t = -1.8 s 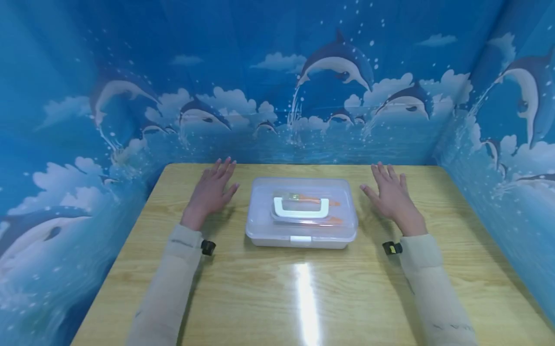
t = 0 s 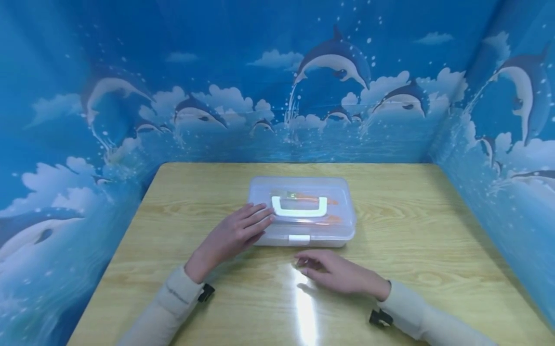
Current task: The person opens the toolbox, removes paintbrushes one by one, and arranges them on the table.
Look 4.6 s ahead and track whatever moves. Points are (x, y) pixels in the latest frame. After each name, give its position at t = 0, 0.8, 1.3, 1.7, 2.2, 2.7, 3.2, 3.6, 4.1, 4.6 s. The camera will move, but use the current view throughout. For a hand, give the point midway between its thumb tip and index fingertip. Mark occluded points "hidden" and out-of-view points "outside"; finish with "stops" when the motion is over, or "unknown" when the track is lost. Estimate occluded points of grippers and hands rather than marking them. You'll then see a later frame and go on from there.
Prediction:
right hand: (297, 264) (301, 250) (302, 244) (302, 244) (302, 242) (302, 243) (302, 245) (302, 246) (302, 248) (304, 252)

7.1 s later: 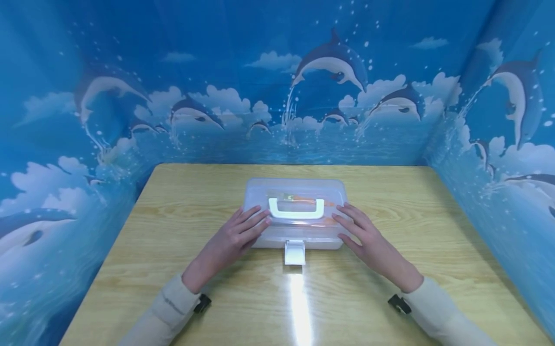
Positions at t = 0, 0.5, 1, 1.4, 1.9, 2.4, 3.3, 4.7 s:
translucent plastic toolbox with white handle: (297, 214) (297, 213) (297, 213) (296, 212) (297, 211) (296, 209) (296, 208) (297, 203)
left hand: (263, 230) (263, 230) (262, 229) (262, 224) (263, 222) (261, 238) (242, 257) (242, 254)
right hand: (335, 227) (338, 228) (339, 226) (337, 227) (340, 221) (342, 209) (343, 187) (342, 170)

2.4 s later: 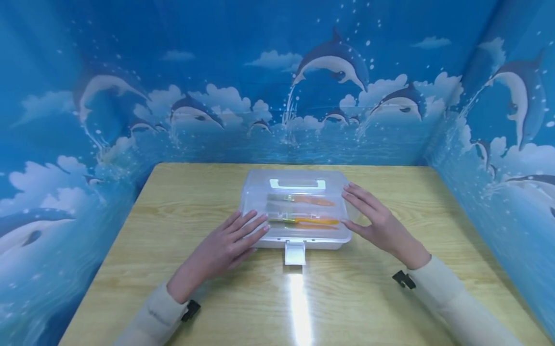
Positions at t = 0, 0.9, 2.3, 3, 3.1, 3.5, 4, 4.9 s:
translucent plastic toolbox with white handle: (297, 210) (297, 208) (298, 203) (298, 201) (298, 201) (298, 199) stops
left hand: (262, 238) (242, 257) (242, 254) stops
right hand: (343, 210) (344, 188) (343, 170) (343, 163) (343, 162) (342, 156) (342, 152) (340, 138)

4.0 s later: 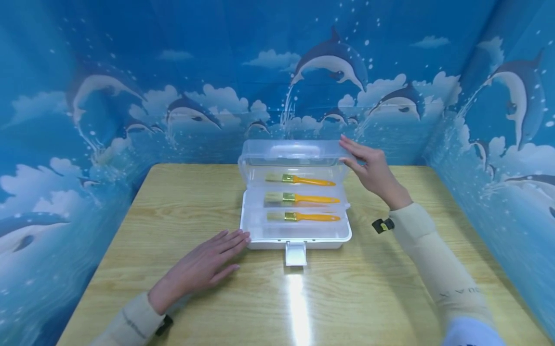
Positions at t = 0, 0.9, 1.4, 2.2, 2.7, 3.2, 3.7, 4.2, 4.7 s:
right hand: (341, 152) (339, 139) (337, 136) (336, 136) (335, 136) (335, 141) (333, 146) (331, 152) (328, 161)

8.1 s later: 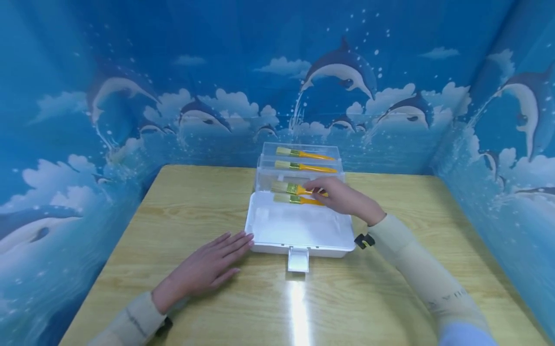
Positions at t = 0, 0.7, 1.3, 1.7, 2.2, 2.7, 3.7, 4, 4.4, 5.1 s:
orange-handled paintbrush: (307, 201) (307, 201) (307, 200) (307, 201) (307, 199) (304, 193) (309, 192) (313, 192) (323, 190) (334, 189)
right hand: (306, 194) (301, 201) (306, 203) (308, 203) (308, 202) (305, 197) (311, 195) (315, 196) (326, 194) (340, 193)

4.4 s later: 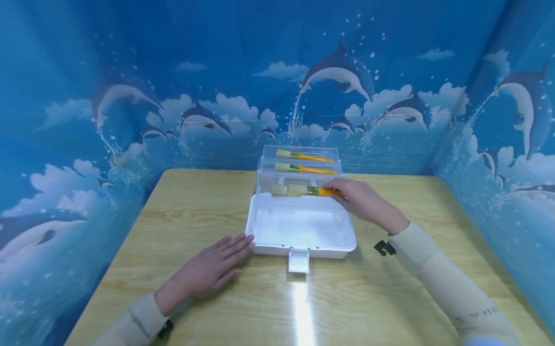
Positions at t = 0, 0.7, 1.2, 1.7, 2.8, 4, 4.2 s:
orange-handled paintbrush: (323, 191) (333, 190) (344, 188) (355, 188) (373, 197) (368, 201) (366, 204)
right hand: (326, 195) (339, 194) (349, 193) (360, 194) (375, 203) (371, 207) (369, 209)

